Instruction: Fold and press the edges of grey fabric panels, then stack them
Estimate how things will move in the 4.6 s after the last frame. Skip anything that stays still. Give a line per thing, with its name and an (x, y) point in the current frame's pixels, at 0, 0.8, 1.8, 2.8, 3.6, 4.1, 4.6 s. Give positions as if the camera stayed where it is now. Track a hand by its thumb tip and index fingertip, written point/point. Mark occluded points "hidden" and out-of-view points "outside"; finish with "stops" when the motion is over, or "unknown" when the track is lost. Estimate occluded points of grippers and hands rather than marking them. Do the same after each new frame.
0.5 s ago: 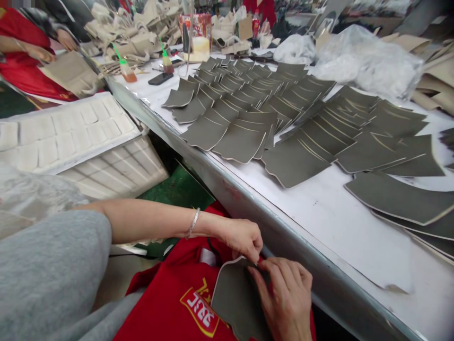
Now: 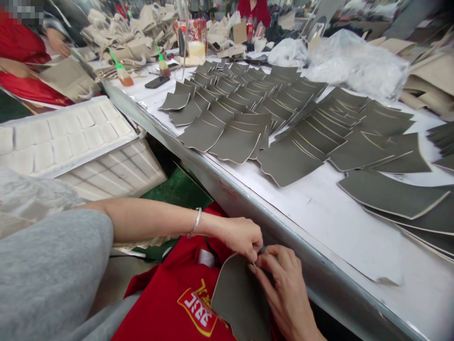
grey fabric panel: (240, 299) (236, 314) (246, 321) (243, 321) (338, 258) outside outside
left hand: (250, 259)/(247, 257) (255, 277)/(251, 275) (257, 284)/(258, 285) (268, 293)/(271, 293) (332, 238)/(319, 243) unknown
right hand: (255, 265)/(258, 268) (253, 301)/(261, 315) (270, 290)/(273, 302) (288, 315)/(287, 325) unknown

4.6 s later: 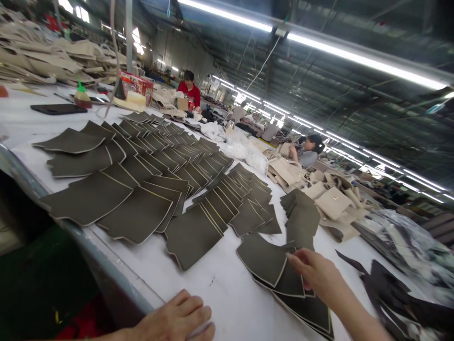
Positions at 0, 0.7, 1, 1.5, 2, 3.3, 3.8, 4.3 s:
grey fabric panel: (262, 259) outside outside outside outside outside outside outside
right hand: (293, 251)/(297, 263) (284, 322)/(281, 316) outside outside outside outside outside outside

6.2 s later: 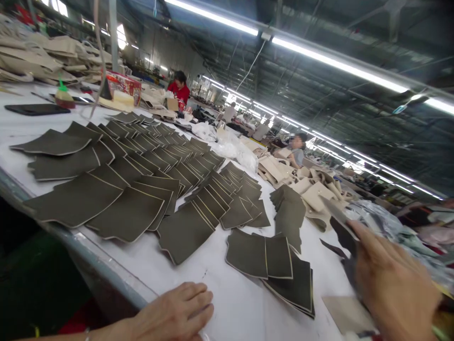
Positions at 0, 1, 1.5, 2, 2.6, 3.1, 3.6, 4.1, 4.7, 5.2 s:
grey fabric panel: (246, 254) (254, 254) (222, 313) outside outside outside outside outside outside hidden
left hand: (205, 338)/(216, 314) (196, 321)/(209, 311) unknown

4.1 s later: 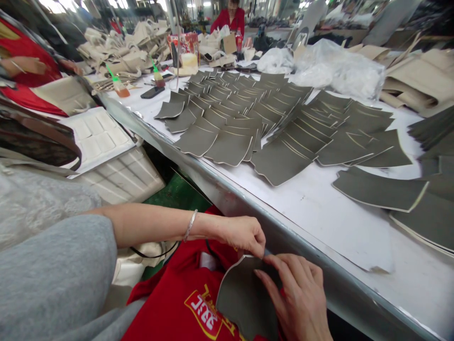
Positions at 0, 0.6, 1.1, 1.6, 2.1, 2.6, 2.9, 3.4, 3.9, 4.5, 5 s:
grey fabric panel: (245, 300) (244, 300) (242, 299) (233, 313) (246, 306) (247, 308) (250, 314) (253, 314) (251, 321) (256, 320) (278, 273)
left hand: (258, 259)/(256, 260) (253, 258)/(250, 258) (258, 245)/(255, 249) (253, 273)/(247, 272) (250, 267)/(255, 268) (250, 272)/(253, 270) (254, 276)/(252, 276) (253, 278)/(255, 275) (271, 292)/(265, 287) (267, 289)/(262, 286) (286, 260)/(279, 262)
right hand: (263, 269)/(265, 264) (261, 260)/(262, 261) (271, 281)/(282, 292) unknown

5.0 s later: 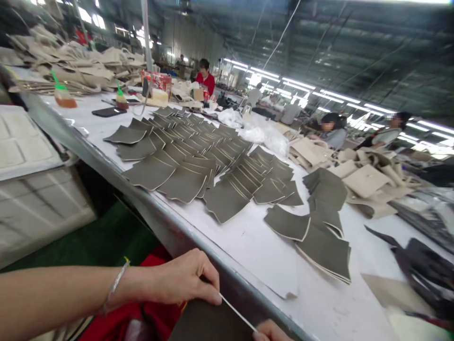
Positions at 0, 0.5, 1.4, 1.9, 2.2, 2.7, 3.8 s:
grey fabric panel: (211, 324) (274, 249) (318, 196) stops
grey fabric panel: (287, 224) (287, 224) (292, 221) (223, 304) outside outside outside
left hand: (219, 305)/(214, 309) (236, 266)/(248, 254) (230, 265)/(241, 258) (235, 284)/(232, 281) (221, 296)/(214, 305) (207, 312)/(207, 312) (193, 322)/(189, 326)

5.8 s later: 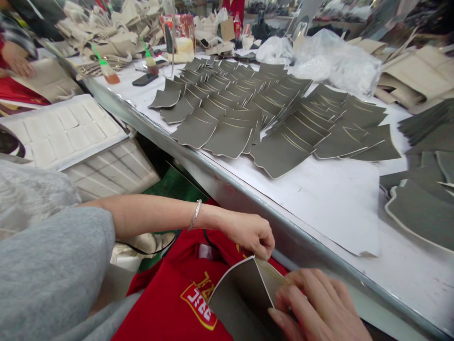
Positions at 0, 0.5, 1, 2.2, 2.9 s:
grey fabric panel: (243, 301) (240, 303) (246, 302) (252, 308) (249, 309)
left hand: (260, 257)/(257, 262) (264, 263)/(260, 268) (249, 265)/(252, 265) (258, 272)/(256, 274) (271, 284)/(270, 280)

